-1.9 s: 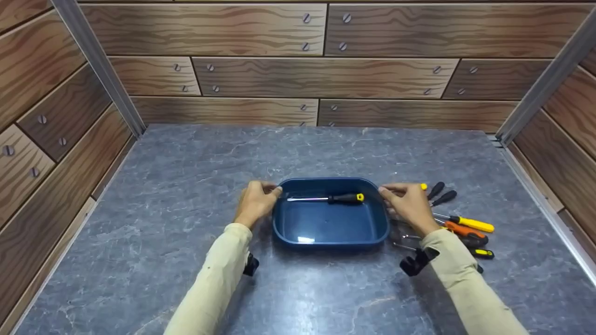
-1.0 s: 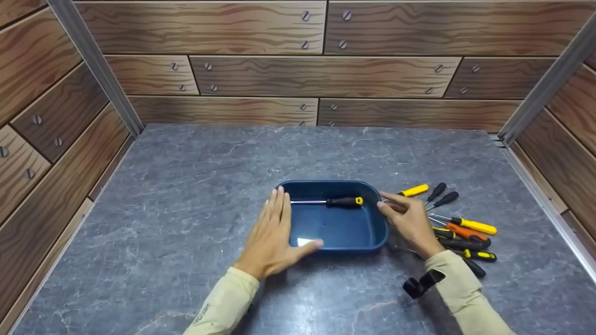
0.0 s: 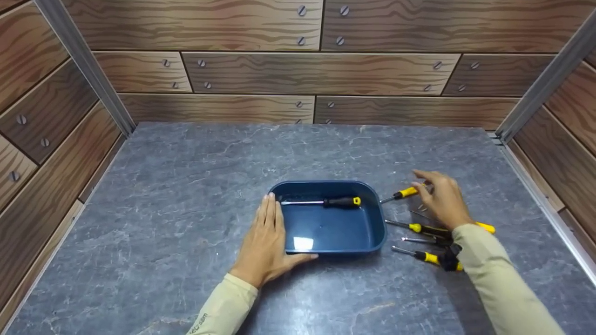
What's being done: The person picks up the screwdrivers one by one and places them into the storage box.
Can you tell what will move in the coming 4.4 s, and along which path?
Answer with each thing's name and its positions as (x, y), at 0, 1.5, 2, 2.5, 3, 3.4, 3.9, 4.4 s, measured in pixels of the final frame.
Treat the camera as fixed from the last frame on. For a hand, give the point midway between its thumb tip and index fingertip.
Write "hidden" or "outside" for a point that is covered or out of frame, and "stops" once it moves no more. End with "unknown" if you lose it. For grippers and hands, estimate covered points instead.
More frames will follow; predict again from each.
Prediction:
yellow-handled screwdriver: (403, 194) (386, 159) (327, 193) (330, 210) stops
right hand: (416, 183) (399, 171) (345, 199) (347, 213) (348, 213) (351, 213) (373, 182) (450, 190)

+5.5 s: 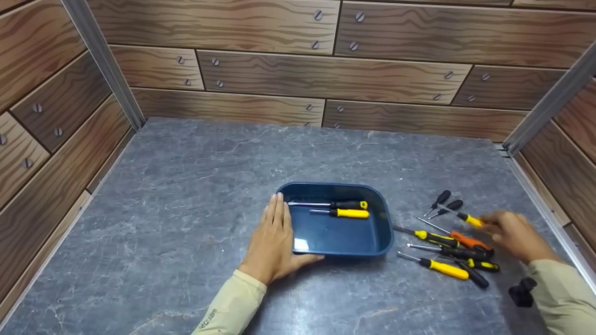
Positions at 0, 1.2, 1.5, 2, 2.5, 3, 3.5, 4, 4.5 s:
yellow-handled screwdriver: (470, 220) (336, 214) (337, 220) stops
right hand: (482, 228) (350, 220) (352, 223) (357, 224) (357, 223) (384, 199) (450, 208) (468, 239) (468, 242)

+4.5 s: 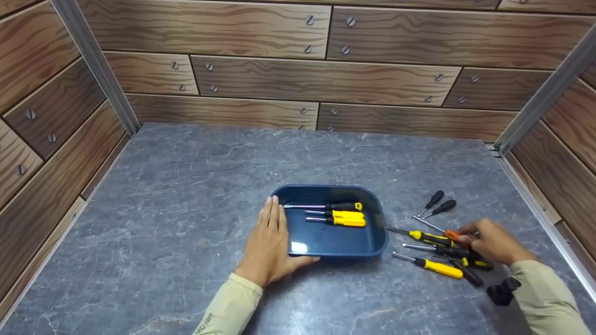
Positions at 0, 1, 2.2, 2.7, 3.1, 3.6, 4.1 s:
orange-handled screwdriver: (452, 235) (383, 188) (329, 231) (334, 226) stops
right hand: (461, 241) (395, 197) (342, 234) (349, 231) (349, 231) (378, 191) (435, 188)

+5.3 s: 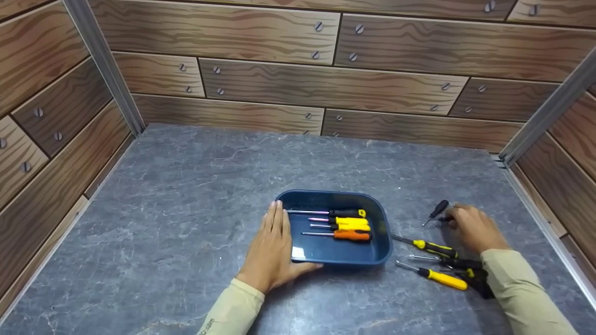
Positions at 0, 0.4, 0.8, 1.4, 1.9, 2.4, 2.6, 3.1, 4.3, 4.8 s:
small black screwdriver: (448, 219) (422, 197) (368, 204) (340, 243) (340, 245) (341, 242) stops
yellow and black patterned screwdriver: (426, 246) (426, 246) (426, 246) (426, 246) (426, 246) (426, 246) (426, 246) hidden (426, 247) (425, 218)
right hand: (454, 225) (429, 204) (380, 211) (353, 248) (354, 250) (355, 248) (355, 248) (384, 219) (443, 251) (438, 230)

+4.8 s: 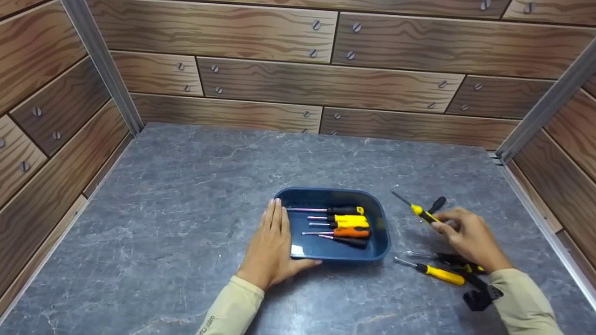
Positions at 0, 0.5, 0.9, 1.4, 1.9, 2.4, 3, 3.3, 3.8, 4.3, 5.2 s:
yellow and black patterned screwdriver: (423, 214) (374, 208) (343, 238) (338, 245) stops
long black-handled screwdriver: (445, 257) (445, 257) (445, 257) (445, 257) (445, 257) (445, 257) (445, 257) (445, 257) (445, 257) (447, 255) (403, 201)
right hand: (436, 226) (389, 220) (362, 240) (358, 249) (361, 253) (368, 253) (367, 233) (405, 206) (449, 242) (455, 261) (411, 212)

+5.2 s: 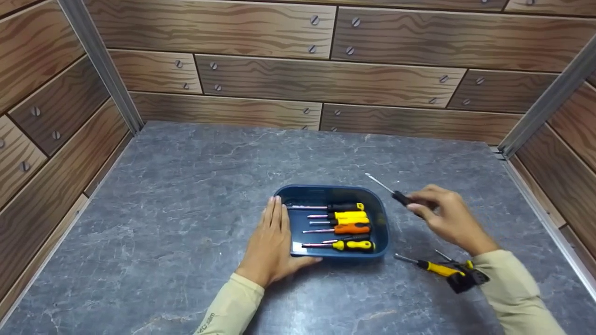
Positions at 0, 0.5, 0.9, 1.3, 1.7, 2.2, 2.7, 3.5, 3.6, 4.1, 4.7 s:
long black-handled screwdriver: (400, 197) (348, 221) (339, 242) (341, 250) stops
right hand: (411, 208) (362, 228) (351, 247) (352, 253) (352, 254) (354, 253) (354, 253) (427, 192) (434, 198) (442, 213) (434, 209)

